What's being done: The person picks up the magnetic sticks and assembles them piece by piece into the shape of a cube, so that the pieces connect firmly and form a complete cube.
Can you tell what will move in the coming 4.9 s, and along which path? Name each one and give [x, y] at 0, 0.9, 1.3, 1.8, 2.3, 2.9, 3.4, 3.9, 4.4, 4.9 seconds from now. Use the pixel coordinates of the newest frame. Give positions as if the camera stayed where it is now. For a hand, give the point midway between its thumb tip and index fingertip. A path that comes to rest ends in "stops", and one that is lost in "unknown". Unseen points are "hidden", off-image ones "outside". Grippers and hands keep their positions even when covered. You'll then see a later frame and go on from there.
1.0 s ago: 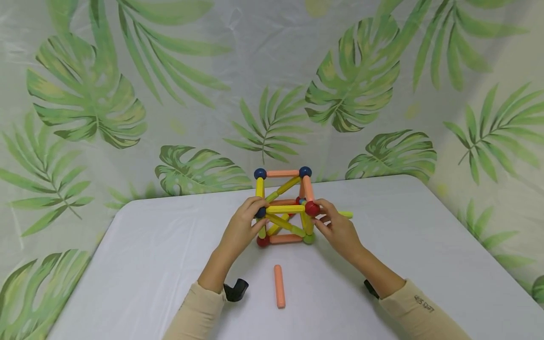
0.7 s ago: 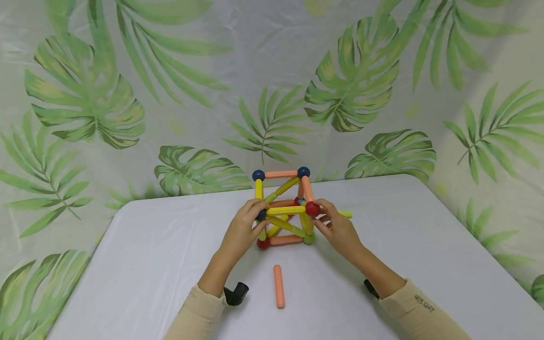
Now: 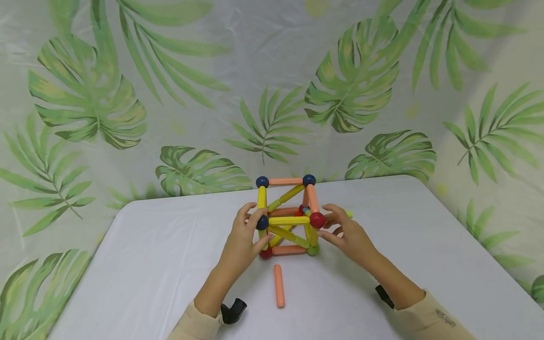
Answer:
long salmon-pink magnetic stick: [279, 286] [269, 277] [265, 273] [256, 266] [259, 195] [278, 188] [272, 188] [272, 197] [276, 190] [278, 187]
short lime-green magnetic stick: [347, 214] [343, 219] [334, 191] [311, 203] [308, 206] [305, 206] stops
left hand: [273, 223] [279, 285] [274, 267] [266, 261] [262, 186] [275, 180] [272, 176] [281, 196] [279, 184] [272, 173]
right hand: [325, 219] [347, 218] [337, 195] [314, 208] [311, 209] [309, 210] stops

